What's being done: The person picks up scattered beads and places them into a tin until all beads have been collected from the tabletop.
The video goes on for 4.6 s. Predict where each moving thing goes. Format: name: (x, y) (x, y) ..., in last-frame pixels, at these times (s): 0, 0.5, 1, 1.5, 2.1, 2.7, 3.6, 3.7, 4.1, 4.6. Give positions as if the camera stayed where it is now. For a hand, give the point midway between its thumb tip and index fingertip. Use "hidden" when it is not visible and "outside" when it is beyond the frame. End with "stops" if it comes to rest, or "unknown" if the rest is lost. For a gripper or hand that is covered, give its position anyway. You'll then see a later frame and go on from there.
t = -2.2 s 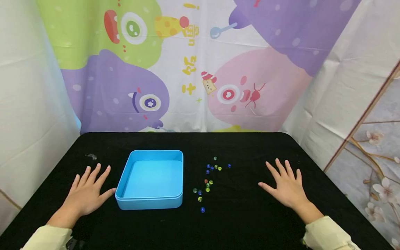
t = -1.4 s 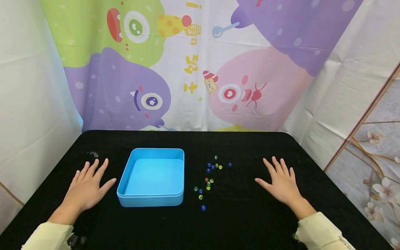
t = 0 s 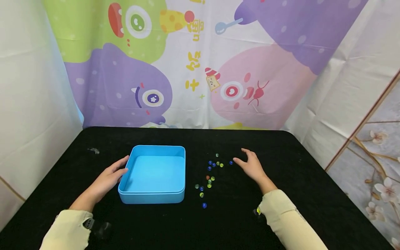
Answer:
blue glass bead: (231, 162) (231, 162) (231, 162) (232, 162) (225, 154) (208, 152) (178, 154) (176, 155) (168, 155) (165, 152)
right hand: (235, 152) (229, 155) (227, 161) (228, 159) (221, 153) (204, 151) (174, 153) (172, 154) (164, 155) (159, 151)

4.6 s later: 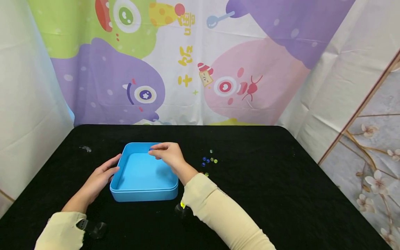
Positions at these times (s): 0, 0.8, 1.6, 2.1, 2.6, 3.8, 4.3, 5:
yellow-green glass bead: (216, 161) (216, 161) (216, 161) (216, 161) (215, 160) (187, 147) (168, 143) (148, 150)
right hand: (151, 149) (182, 152) (213, 154) (212, 160) (213, 158) (186, 146) (169, 142) (154, 144)

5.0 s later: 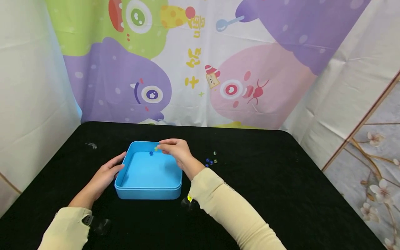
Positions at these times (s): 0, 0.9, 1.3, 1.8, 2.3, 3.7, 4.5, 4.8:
yellow-green glass bead: (156, 149) (175, 156) stops
clear greenish glass bead: (215, 153) (215, 153) (215, 153) (214, 153) (213, 153) (207, 149) (178, 149) (164, 149)
right hand: (160, 143) (202, 145) (212, 145) (212, 151) (211, 153) (205, 148) (178, 147) (165, 148)

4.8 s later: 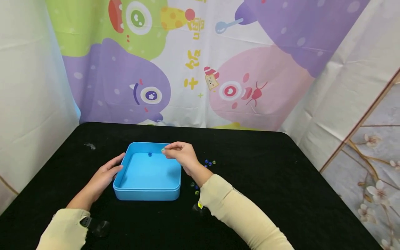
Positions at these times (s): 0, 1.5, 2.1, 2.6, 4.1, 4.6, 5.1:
green glass bead: (214, 162) (214, 162) (214, 162) (215, 163) (169, 142) (147, 151) (126, 174)
right hand: (164, 149) (211, 155) (214, 159) (212, 161) (170, 141) (155, 139) (171, 142)

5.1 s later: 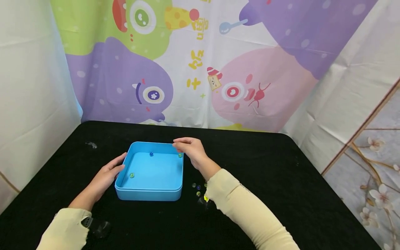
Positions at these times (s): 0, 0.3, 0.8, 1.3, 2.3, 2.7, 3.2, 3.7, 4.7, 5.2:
blue glass bead: (212, 165) (212, 165) (212, 165) (212, 164) (211, 156) (201, 151) (185, 145) (164, 142) (129, 182) (129, 182)
right hand: (173, 142) (188, 148) (206, 154) (209, 160) (208, 155) (198, 150) (184, 145) (165, 141) (193, 146) (206, 153)

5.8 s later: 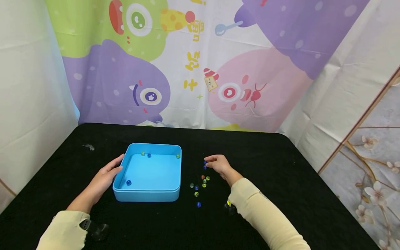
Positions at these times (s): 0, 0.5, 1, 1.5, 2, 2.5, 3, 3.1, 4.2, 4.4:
blue glass bead: (206, 162) (205, 163) (204, 154) (192, 147) (174, 144) (159, 144) (134, 177) stops
right hand: (203, 161) (203, 162) (202, 154) (190, 146) (173, 143) (159, 142) (169, 141) (174, 142) (201, 157) (201, 160)

